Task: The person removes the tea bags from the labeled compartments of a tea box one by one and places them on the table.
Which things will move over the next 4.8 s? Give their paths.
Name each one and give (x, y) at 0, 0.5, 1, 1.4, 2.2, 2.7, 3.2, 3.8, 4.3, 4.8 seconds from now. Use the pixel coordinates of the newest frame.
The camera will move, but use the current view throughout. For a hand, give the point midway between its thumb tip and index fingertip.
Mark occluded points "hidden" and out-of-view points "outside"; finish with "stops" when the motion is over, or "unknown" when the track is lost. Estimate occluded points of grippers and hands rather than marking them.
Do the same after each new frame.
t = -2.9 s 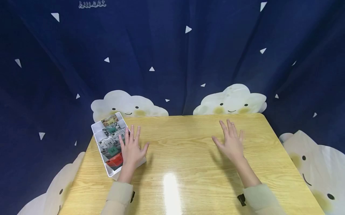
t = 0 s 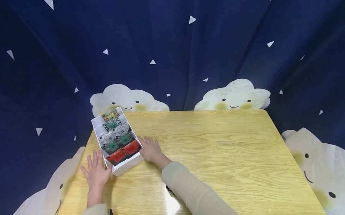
white compartment tea box: (116, 140) (122, 140) (128, 141) (134, 142) (144, 145) (149, 147) (152, 150) stops
left hand: (106, 156) (111, 156) (115, 156) (120, 157) (129, 159) (133, 162) unknown
right hand: (141, 142) (144, 145) (148, 148) (153, 151) (162, 156) (167, 162) (170, 166) (169, 162) (171, 147) (170, 146)

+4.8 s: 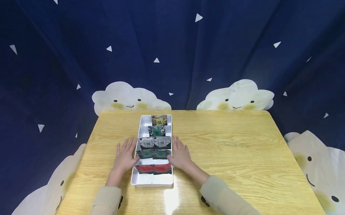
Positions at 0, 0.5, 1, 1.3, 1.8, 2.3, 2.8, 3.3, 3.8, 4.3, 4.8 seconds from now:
white compartment tea box: (154, 149) (154, 149) (156, 154) (157, 156) stops
red tea bag: (162, 169) (162, 169) (162, 169) (162, 169) (162, 169) (162, 169) (162, 169) (162, 169) (162, 169) (165, 184) (164, 183)
left hand: (140, 147) (140, 147) (141, 151) (142, 153) stops

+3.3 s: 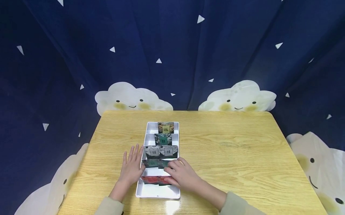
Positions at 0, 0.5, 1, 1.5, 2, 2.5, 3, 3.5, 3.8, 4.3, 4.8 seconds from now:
red tea bag: (166, 180) (166, 180) (166, 180) (166, 180) (166, 178) (167, 169) (187, 145) stops
right hand: (166, 175) (166, 179) (168, 176) (168, 176) (167, 176) (171, 165) (190, 141) stops

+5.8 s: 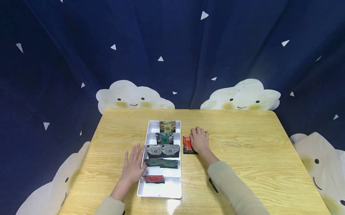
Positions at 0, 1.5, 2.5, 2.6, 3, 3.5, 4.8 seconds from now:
red tea bag: (154, 179) (154, 179) (151, 180) (151, 179) (151, 179) (155, 174) (207, 142)
right hand: (192, 133) (150, 175) (153, 174) (153, 174) (155, 173) (159, 166) (208, 136)

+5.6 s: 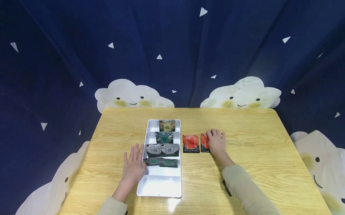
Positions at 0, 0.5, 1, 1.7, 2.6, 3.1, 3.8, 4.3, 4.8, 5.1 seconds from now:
green tea bag: (169, 163) (169, 163) (169, 163) (169, 163) (169, 163) (166, 162) (167, 160) (183, 146) (209, 140) (223, 141)
right hand: (210, 136) (209, 136) (208, 136) (203, 131) (171, 154) (168, 159) (169, 155) (187, 139) (213, 134) (225, 134)

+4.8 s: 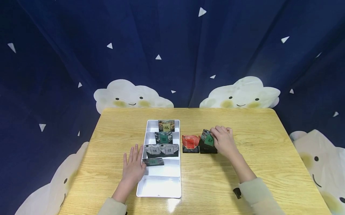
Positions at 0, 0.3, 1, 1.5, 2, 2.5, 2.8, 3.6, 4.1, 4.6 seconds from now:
green tea bag: (209, 140) (222, 141) (226, 145) stops
right hand: (212, 134) (225, 134) (226, 137) (224, 137) (224, 137) (225, 134) (219, 131) (180, 143) (162, 155) (156, 159)

